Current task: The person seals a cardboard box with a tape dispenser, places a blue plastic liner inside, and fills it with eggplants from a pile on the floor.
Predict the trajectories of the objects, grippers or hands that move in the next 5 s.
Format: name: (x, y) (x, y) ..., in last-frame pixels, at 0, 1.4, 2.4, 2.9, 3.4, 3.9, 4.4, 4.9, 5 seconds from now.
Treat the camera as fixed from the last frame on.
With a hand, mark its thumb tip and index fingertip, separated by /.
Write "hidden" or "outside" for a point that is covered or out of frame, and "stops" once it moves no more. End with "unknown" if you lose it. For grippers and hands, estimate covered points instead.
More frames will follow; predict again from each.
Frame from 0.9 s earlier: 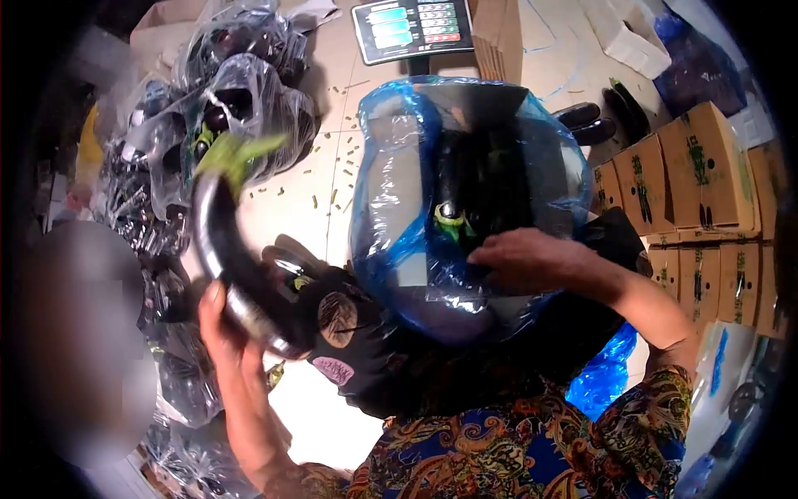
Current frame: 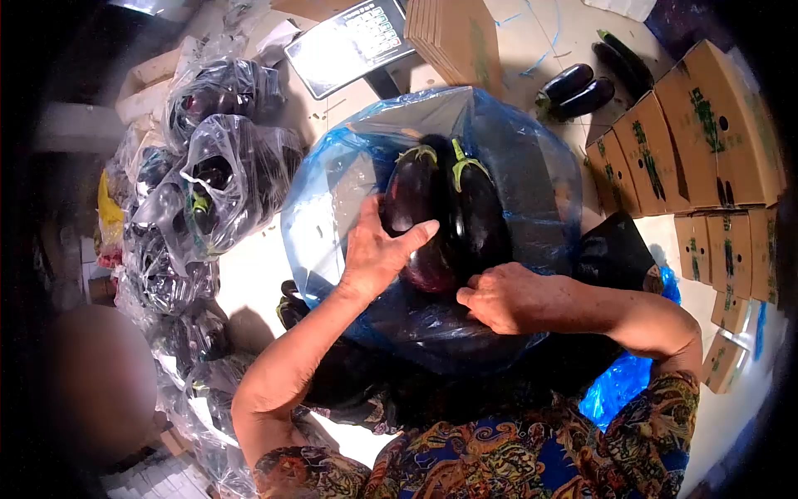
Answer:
large purple eggplant with green stem: (415, 215) (400, 196) (435, 228) (442, 225) (427, 223) (415, 225) (421, 224) (441, 210) (439, 208)
blue plastic box liner: (434, 231) (435, 273) (433, 234) (435, 236) (435, 236) (434, 238) (436, 241) (443, 236) (443, 236)
left hand: (431, 225)/(394, 202) (319, 189)/(381, 165) (449, 239)/(432, 228) (449, 256)/(448, 230) (422, 254)/(418, 215) (370, 215)/(370, 197) (372, 224)/(370, 203) (420, 246)/(418, 218) (432, 262)/(430, 228)
right hand: (478, 314)/(480, 303) (474, 236)/(413, 228) (467, 319)/(466, 312) (476, 238)/(488, 229) (423, 225)/(440, 176) (395, 222)/(412, 169) (412, 232)/(426, 183) (444, 207)/(440, 159) (441, 205)/(436, 167)

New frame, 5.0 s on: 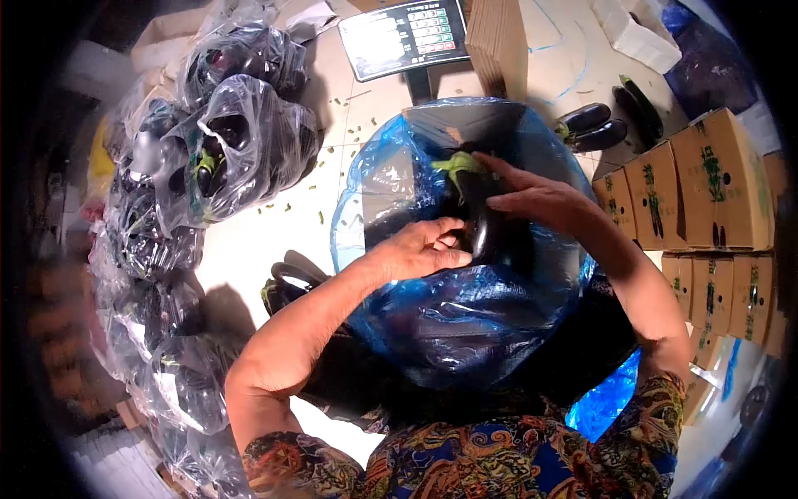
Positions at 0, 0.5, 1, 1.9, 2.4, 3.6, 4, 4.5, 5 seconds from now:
curved dark eggplant: hidden hidden hidden hidden hidden (243, 371) (300, 384) (288, 393) (288, 393)
plump dark eggplant with green stem: hidden hidden hidden hidden hidden (355, 356) (355, 356) (339, 365) (317, 368)
blue plastic box liner: (464, 242) (464, 242) (464, 242) (450, 226) (448, 222) (417, 232) stops
left hand: (466, 259)/(461, 228) (463, 259)/(456, 218) (463, 285)/(467, 240) (463, 318)/(485, 283) (456, 297)/(471, 266) (264, 383)/(273, 383) (327, 390)/(327, 399) (356, 371)/(334, 366) (369, 371)/(355, 368)
right hand: (494, 204)/(481, 169) (460, 197)/(455, 160) (519, 196)/(507, 158) (560, 141)/(556, 137) (566, 138)/(561, 137) (449, 350)/(432, 346) (430, 354)/(403, 346) (441, 343)/(421, 330) (476, 334)/(436, 316)

